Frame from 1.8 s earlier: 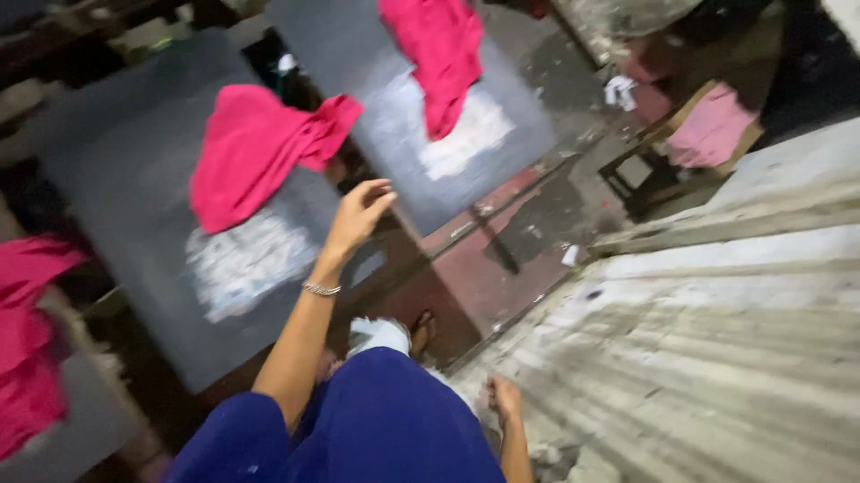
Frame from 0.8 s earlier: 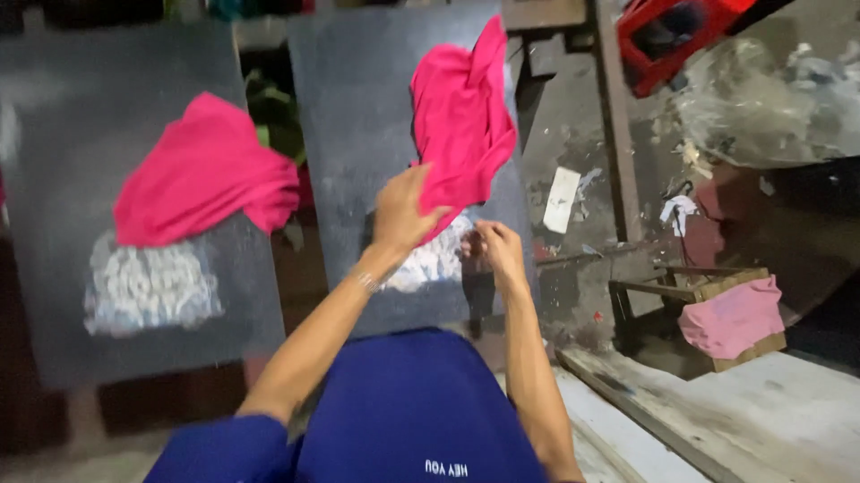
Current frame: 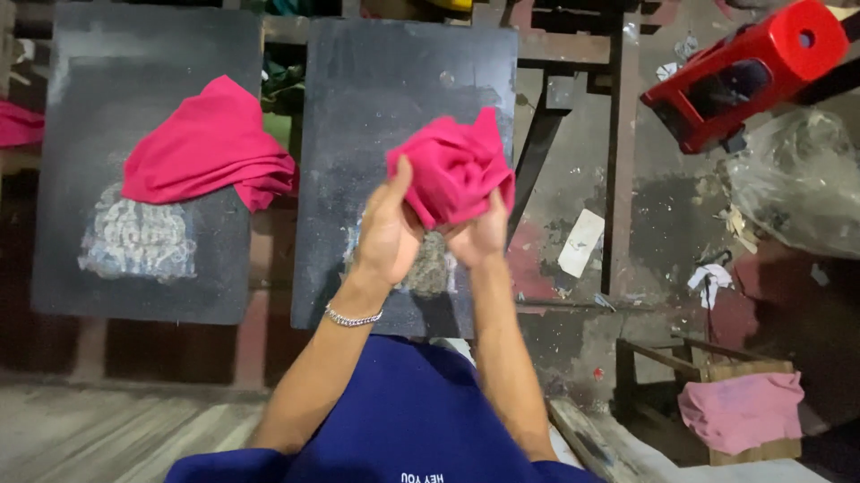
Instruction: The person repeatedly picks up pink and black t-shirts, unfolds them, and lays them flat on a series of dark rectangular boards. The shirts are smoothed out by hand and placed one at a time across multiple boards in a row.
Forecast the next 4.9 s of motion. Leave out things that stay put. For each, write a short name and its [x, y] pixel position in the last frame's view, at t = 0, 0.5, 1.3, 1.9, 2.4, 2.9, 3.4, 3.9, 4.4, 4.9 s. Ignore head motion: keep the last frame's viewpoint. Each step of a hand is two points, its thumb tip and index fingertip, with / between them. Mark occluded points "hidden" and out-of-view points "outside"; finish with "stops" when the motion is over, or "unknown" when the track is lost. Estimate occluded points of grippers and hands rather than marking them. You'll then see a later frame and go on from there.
pink t-shirt with white label: [451, 169] [425, 204] [411, 375] [423, 47] [420, 99] [408, 161] [396, 208] [394, 227] stops
left hand: [413, 150]/[435, 148] [272, 247]/[292, 247] [113, 396]/[142, 369] outside [291, 163]/[276, 146] [279, 266]/[264, 243] [278, 318]/[263, 292] [280, 336]/[266, 310] [302, 191]/[310, 193] [306, 104]/[303, 106]
right hand: [493, 172]/[457, 171] [575, 224]/[555, 227] [676, 467]/[673, 400] [737, 8]/outside [548, 186]/[561, 178] [526, 281]/[547, 274] [529, 328]/[550, 319] [523, 347]/[543, 339] [529, 213]/[521, 223] [507, 123]/[513, 124]

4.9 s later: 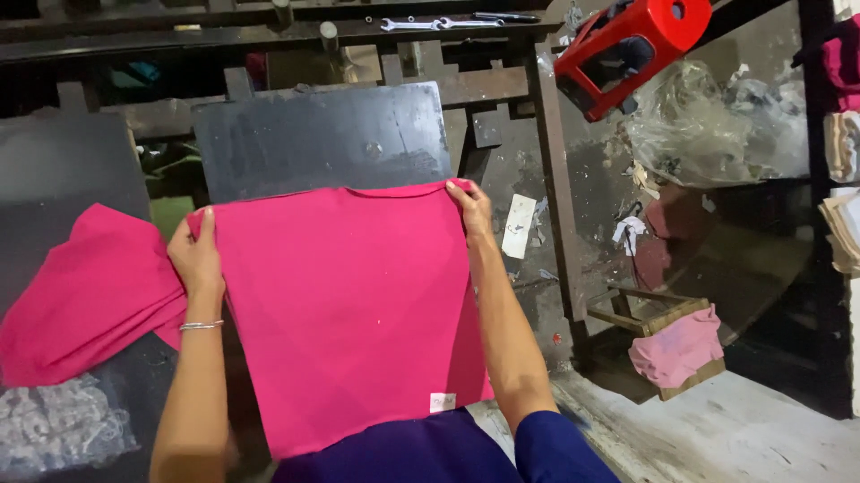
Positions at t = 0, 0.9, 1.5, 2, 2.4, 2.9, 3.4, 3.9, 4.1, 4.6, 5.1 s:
pink t-shirt: [91, 295] [91, 295] [91, 295] [91, 295] [91, 295] [91, 295] [91, 295] [131, 279] [125, 306] [99, 426] outside
left hand: [212, 210]/[208, 210] [348, 316]/[329, 286] outside outside outside [350, 398]/[331, 366] outside/[253, 453] [110, 313]/[85, 306] [95, 355]/[70, 339] outside outside
right hand: [444, 183]/[449, 178] [341, 296]/[362, 253] [322, 363]/[355, 325] [275, 389]/[323, 354] [397, 370]/[437, 341] [410, 321]/[458, 295] [352, 369]/[380, 325] [310, 406]/[350, 370] [135, 471]/[148, 458] outside/[133, 464] outside

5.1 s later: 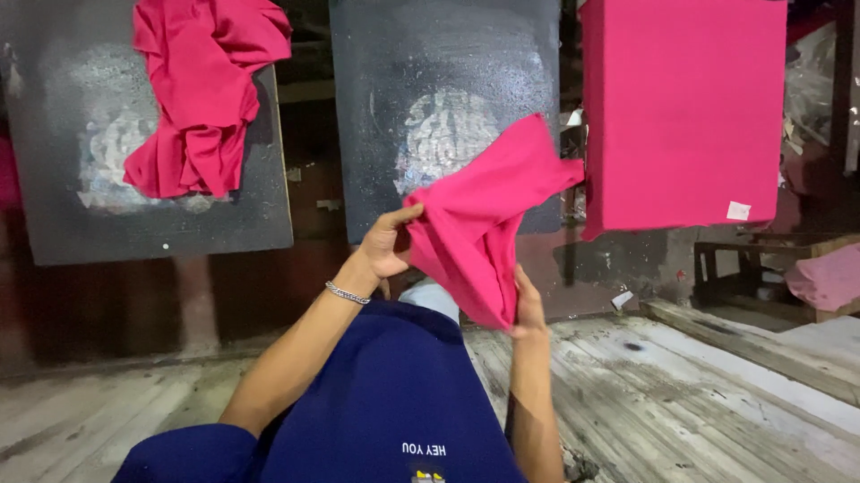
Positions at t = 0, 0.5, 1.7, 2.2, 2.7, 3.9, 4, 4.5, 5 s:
pink t-shirt: [484, 221] [564, 237] outside [451, 47] [444, 106] [456, 106] stops
pink t-shirt: [202, 94] [202, 94] [202, 94] [202, 94] [202, 94] [202, 94] [202, 94] [202, 94] [233, 84]
left hand: [426, 208]/[438, 210] [396, 231]/[413, 179] [354, 84]/[338, 69] [340, 159]/[324, 147] [339, 219]/[323, 207] [327, 11]/[353, 30] outside/[338, 3] outside [195, 58]/[172, 68]
right hand: [530, 264]/[517, 264] [737, 270]/[741, 258] [581, 47]/[579, 60] [584, 132]/[585, 130] [593, 185]/[601, 187] [571, 31]/[543, 44] [568, 2]/[550, 12] outside/[598, 15] [451, 84]/[449, 91]

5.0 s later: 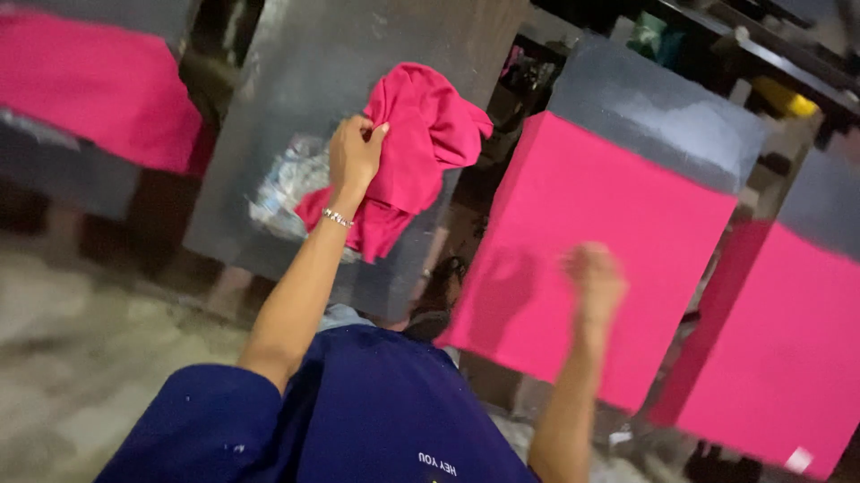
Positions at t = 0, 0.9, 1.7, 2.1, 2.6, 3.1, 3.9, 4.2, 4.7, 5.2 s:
pink t-shirt: [406, 154] [345, 193] [279, 249] [137, 292] [257, 227] [322, 188] [340, 272] [308, 162] outside [357, 82]
left hand: [388, 125]/[364, 123] [262, 190]/[294, 201] [182, 226]/[200, 227] outside/[4, 240] [160, 91]/[185, 69] [233, 226]/[237, 214] [200, 144]/[197, 144] outside outside [218, 123]/[188, 82]
right hand: [602, 249]/[595, 250] [591, 282]/[629, 297] [372, 325]/[326, 267] [348, 391]/[326, 384] [439, 271]/[444, 259] [353, 252]/[365, 236] [443, 433]/[472, 421] [568, 182]/[580, 173] [536, 106]/[545, 95] [467, 230]/[470, 233]

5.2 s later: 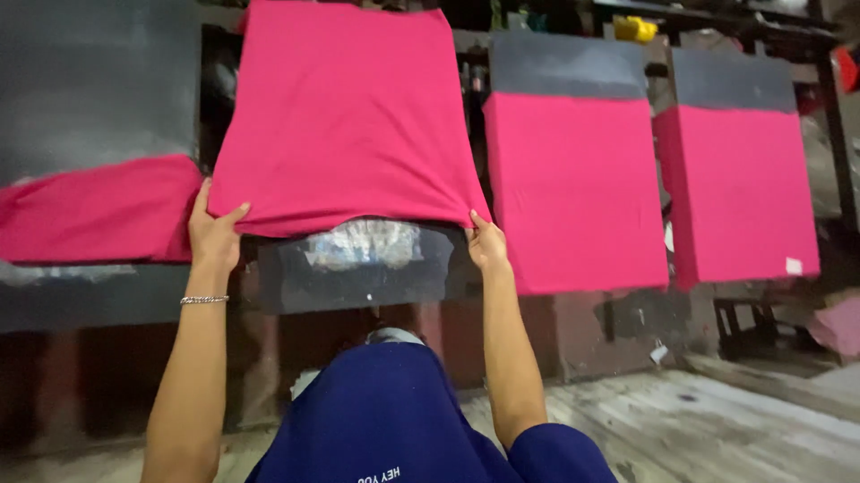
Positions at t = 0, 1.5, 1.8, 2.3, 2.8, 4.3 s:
pink t-shirt: [349, 123] [362, 194] [360, 177] [352, 147] [355, 158] [314, 187]
pink t-shirt: [101, 215] [101, 215] [101, 215] [101, 215] [101, 215] outside
left hand: [252, 197]/[213, 175] [249, 265]/[243, 254] [247, 128]/[268, 149] [243, 73]/[234, 78] [268, 87]/[234, 71] outside
right hand: [473, 208]/[475, 211] [480, 276]/[491, 273] [471, 148]/[459, 156] [478, 76]/[483, 86] [460, 82]/[474, 81] [38, 314]/[49, 302]

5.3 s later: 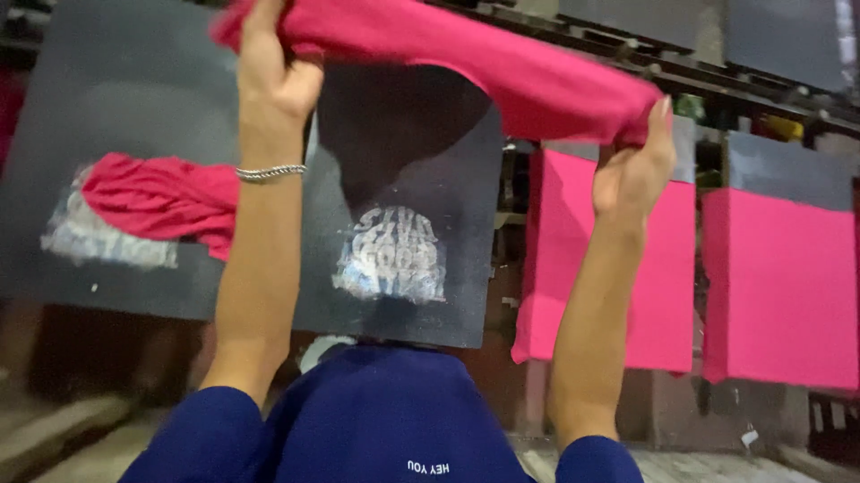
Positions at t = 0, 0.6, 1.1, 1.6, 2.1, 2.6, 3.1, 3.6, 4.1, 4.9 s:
pink t-shirt: [450, 56] [401, 163] [386, 247] [390, 221] [388, 235] [383, 247] [397, 238] [406, 220] stops
pink t-shirt: [164, 199] [164, 199] [164, 199] [164, 199] [164, 199] [164, 199] [164, 199] [164, 199] [218, 208] outside
left hand: outside [276, 195]/[265, 196] [256, 298]/[247, 292] [258, 322]/[238, 311] [312, 133]/[312, 156] [280, 109]/[276, 119] [295, 107]/[281, 97] [321, 332]/[329, 295] [175, 225]/[165, 216] outside
right hand: [661, 101]/[649, 94] [516, 252]/[512, 257] [517, 330]/[514, 334] [505, 337]/[502, 339] [507, 210]/[486, 215] [518, 176]/[516, 175] [516, 163]/[519, 167] [359, 311]/[395, 296] [147, 307]/[158, 305] [38, 356]/[93, 324]

